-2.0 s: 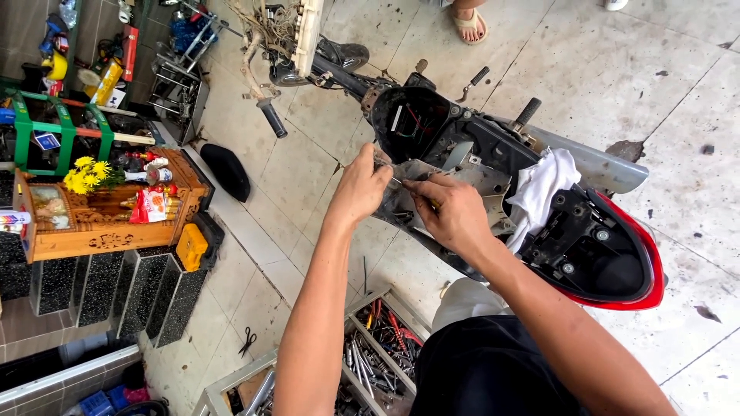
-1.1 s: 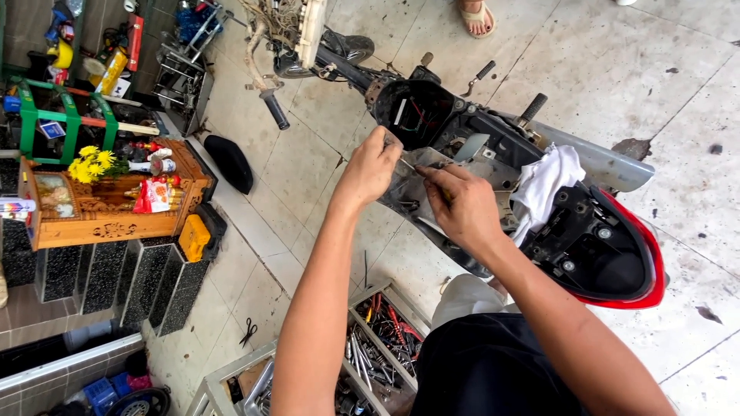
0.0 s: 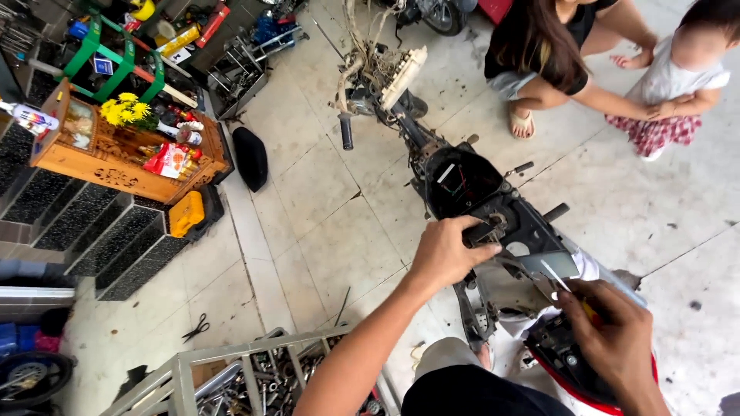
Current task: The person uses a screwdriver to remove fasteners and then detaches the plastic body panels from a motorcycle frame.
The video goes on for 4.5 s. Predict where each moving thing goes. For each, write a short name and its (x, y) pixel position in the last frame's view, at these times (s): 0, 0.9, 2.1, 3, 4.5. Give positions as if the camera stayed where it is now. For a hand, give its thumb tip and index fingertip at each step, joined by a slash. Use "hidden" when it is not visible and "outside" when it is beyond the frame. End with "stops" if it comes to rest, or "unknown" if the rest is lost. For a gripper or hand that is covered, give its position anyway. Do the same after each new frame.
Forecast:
yellow and red handled screwdriver: (577, 297) (606, 245) hidden (496, 322) (326, 276)
dusty gray and black plastic body panel: (511, 272) (522, 286) (509, 283) (508, 192) (340, 163)
left hand: (500, 250)/(482, 226) (534, 248)/(514, 220) (524, 244)/(499, 225) (380, 198)/(383, 190) (273, 273)/(284, 251)
right hand: (561, 296)/(563, 289) (646, 242)/(628, 248) (563, 253)/(562, 266) (497, 339)/(514, 342) (350, 300)/(323, 268)

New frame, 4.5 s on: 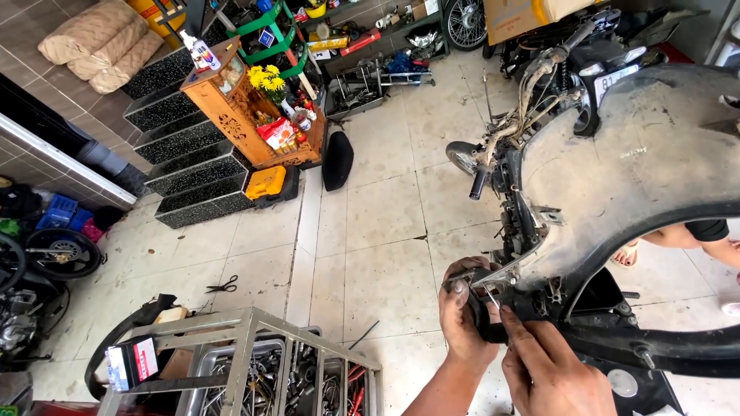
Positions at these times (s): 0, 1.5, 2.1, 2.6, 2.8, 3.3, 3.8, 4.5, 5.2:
dusty gray and black plastic body panel: (601, 220) (659, 269) (656, 287) (673, 303) (681, 305) (701, 312) (692, 309) (684, 295) (692, 299)
left hand: (462, 285)/(477, 269) (489, 297)/(503, 283) (482, 293)/(489, 280) (489, 293)/(504, 280) (493, 292)/(509, 281) (502, 291)/(520, 281) (510, 296)/(521, 287) (506, 289)/(513, 278) (513, 290)/(519, 280)
right hand: (517, 347)/(506, 304) (589, 352)/(559, 339) (582, 352)/(544, 327) (588, 370)/(546, 326) (596, 373)/(551, 329) (591, 391)/(561, 341) (592, 389)/(556, 340) (600, 375)/(554, 322) (594, 370)/(552, 318)

